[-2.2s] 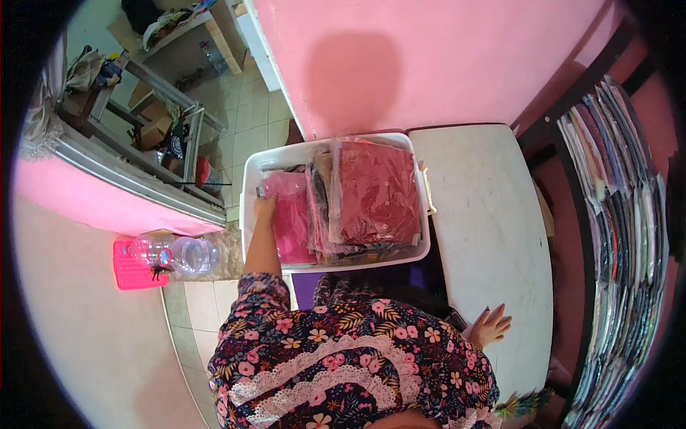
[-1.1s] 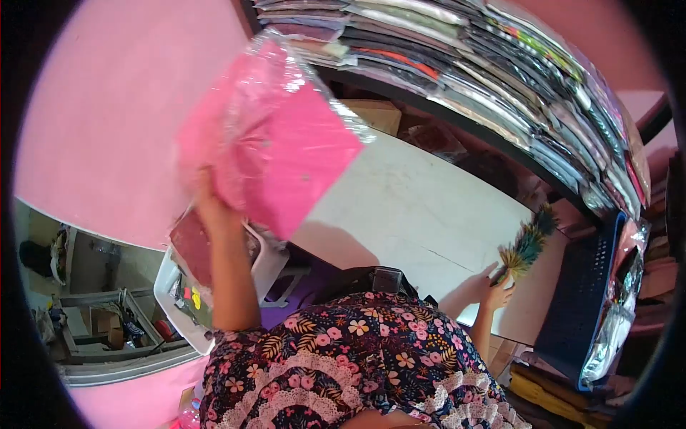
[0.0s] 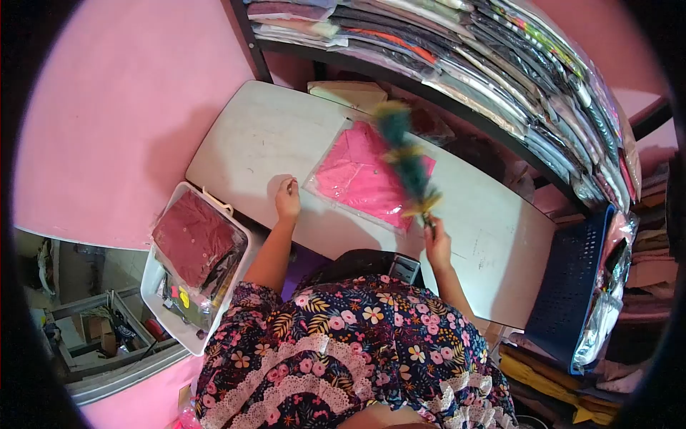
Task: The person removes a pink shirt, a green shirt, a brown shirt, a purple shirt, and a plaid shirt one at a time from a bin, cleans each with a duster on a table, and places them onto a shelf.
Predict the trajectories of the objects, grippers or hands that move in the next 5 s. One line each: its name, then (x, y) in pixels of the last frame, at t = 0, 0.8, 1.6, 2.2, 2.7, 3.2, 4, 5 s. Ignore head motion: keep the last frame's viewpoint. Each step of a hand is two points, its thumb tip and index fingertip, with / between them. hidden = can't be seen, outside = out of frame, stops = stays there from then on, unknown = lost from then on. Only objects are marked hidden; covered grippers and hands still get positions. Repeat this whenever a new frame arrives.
green and yellow feather duster: (407, 166) (385, 144) (420, 151) (381, 184) (387, 201) (387, 193) (338, 164) (397, 153)
left hand: (296, 183)/(295, 179) (323, 196)/(319, 175) (323, 197)/(318, 176) (320, 197)/(317, 176) (319, 196)/(315, 175) (313, 197)/(312, 177) (318, 200)/(319, 183) (314, 200)/(318, 185)
right hand: (426, 227)/(430, 214) (419, 210)/(424, 200) (437, 214)/(443, 204) (424, 250)/(428, 237) (428, 263)/(430, 251) (423, 265)/(427, 251) (407, 226)/(409, 211) (424, 221)/(430, 208)

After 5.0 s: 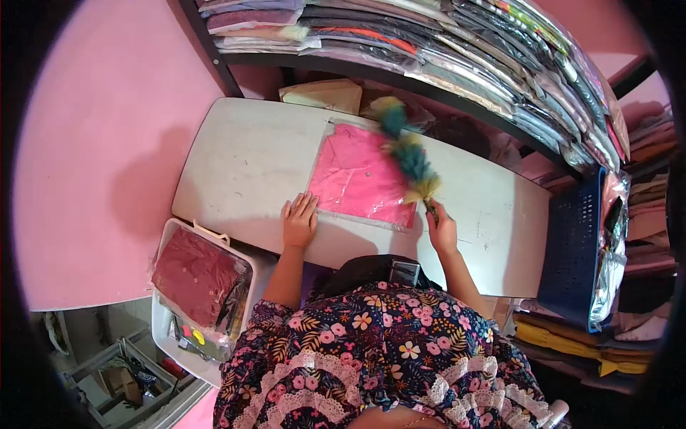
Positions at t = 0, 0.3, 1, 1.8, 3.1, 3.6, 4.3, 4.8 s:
pink shirt in clear plastic bag: (366, 175) (366, 175) (366, 175) (366, 175) (451, 167) (423, 173) (415, 172) (415, 172)
green and yellow feather duster: (408, 157) (418, 168) (370, 209) (371, 177) (519, 226) (403, 197) (370, 200) (384, 193)
left hand: (314, 213)/(316, 198) (312, 213)/(315, 197) (310, 213)/(314, 197) (314, 217)/(316, 199) (395, 161)/(409, 158) (357, 189)/(356, 186) (330, 167)/(329, 157) (332, 185)/(331, 166)
right hand: (430, 213)/(433, 200) (437, 227)/(442, 213) (420, 261)/(420, 247) (399, 236)/(404, 221) (484, 274)/(493, 271) (426, 259)/(433, 247) (405, 255)/(408, 242) (417, 250)/(421, 237)

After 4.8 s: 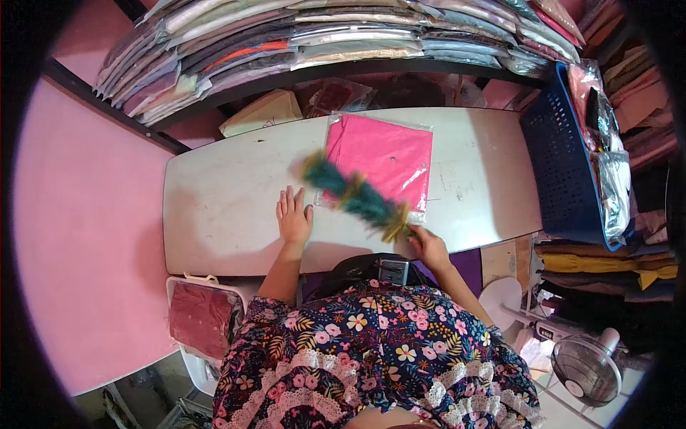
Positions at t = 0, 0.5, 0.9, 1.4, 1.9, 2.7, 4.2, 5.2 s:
pink shirt in clear plastic bag: (377, 164) (377, 164) (377, 164) (377, 164) (377, 164) (377, 164) (377, 164) (399, 171)
green and yellow feather duster: (358, 196) (397, 165) (386, 151) (363, 155) (384, 146) (366, 189) (448, 178) (385, 188)
left hand: (308, 208)/(301, 191) (311, 207)/(302, 189) (313, 207)/(304, 189) (315, 207)/(306, 189) (313, 208)/(305, 190) (310, 205)/(298, 187) (322, 212)/(323, 196) (342, 188)/(338, 173)
right hand: (412, 239)/(411, 224) (421, 224)/(425, 211) (410, 204)/(414, 191) (404, 199)/(406, 185) (417, 205)/(418, 196) (414, 233)/(419, 231) (456, 234)/(462, 238) (425, 238)/(429, 233)

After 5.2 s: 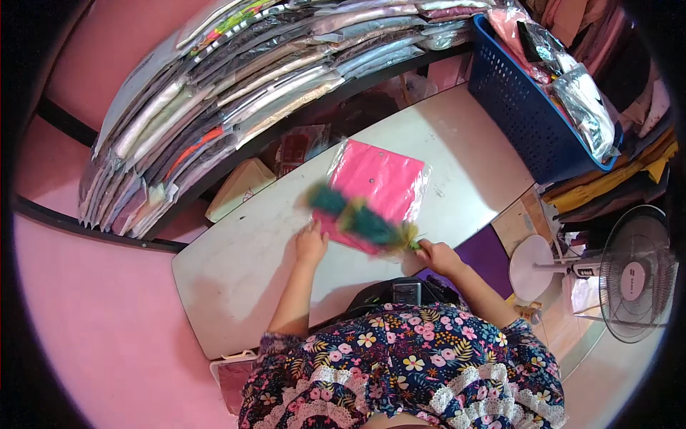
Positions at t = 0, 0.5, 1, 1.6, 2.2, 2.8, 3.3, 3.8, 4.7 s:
pink shirt in clear plastic bag: (372, 196) (375, 202) (377, 208) (377, 208) (377, 208) (363, 200) (335, 218) (345, 223) outside
green and yellow feather duster: (362, 220) (360, 213) (425, 177) (370, 216) (416, 171) (442, 149) stops
left hand: (326, 234)/(318, 221) (334, 249)/(333, 234) (352, 270)/(348, 251) (352, 270)/(347, 248) (356, 271)/(348, 248) (315, 252)/(316, 248) (244, 212)/(235, 203) (333, 260)/(320, 249) outside
right hand: (419, 249)/(422, 241) (411, 243)/(415, 235) (447, 231)/(456, 229) (422, 252)/(429, 245) (449, 216)/(459, 215) (420, 221)/(420, 209) (361, 133)/(369, 108) (374, 211)/(371, 194) outside

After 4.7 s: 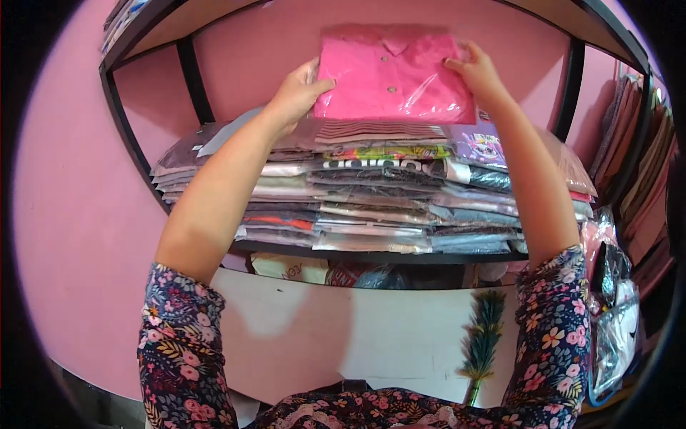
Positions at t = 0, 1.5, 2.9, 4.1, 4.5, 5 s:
green and yellow feather duster: (481, 343) (481, 343) (481, 343) (412, 343) (339, 337) (232, 378)
green cartoon-print shirt in plastic bag: outside outside outside (246, 346) (267, 352) (282, 352)
left hand: (336, 79)/(331, 59) outside/(180, 421) outside (217, 356)/(207, 346) (228, 368)/(222, 357) (210, 374)/(201, 364)
right hand: (442, 60)/(448, 44) (274, 381)/(262, 369) (276, 386)/(265, 360) (407, 383)/(422, 376) (345, 384)/(348, 381) (280, 403)/(277, 394)

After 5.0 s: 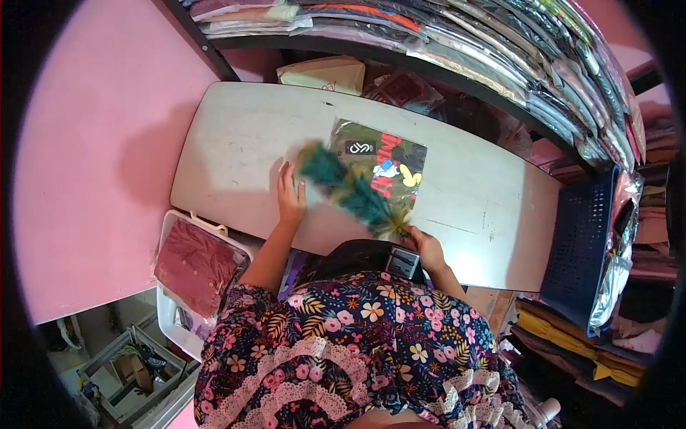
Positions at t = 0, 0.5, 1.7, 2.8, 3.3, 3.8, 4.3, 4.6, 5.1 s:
green and yellow feather duster: (356, 193) (387, 170) (394, 191) (400, 197) (405, 197) (421, 176) (416, 189) (490, 192) (518, 220)
green cartoon-print shirt in plastic bag: (377, 167) (377, 167) (377, 167) (377, 167) (377, 167) (377, 167) (377, 167) (382, 161) (396, 128)
left hand: (301, 181)/(292, 163) (334, 199)/(326, 172) (341, 188)/(344, 170) (340, 186)/(336, 163) (351, 199)/(358, 184) (350, 200)/(353, 178) (351, 199)/(357, 181) (363, 162)/(370, 140) (386, 135)/(388, 129)
right hand: (407, 239)/(406, 226) (414, 232)/(416, 219) (435, 239)/(436, 225) (423, 246)/(422, 231) (428, 246)/(429, 231) (424, 233)/(426, 217) (433, 242)/(436, 227) (465, 243)/(473, 235) (481, 259)/(479, 254)

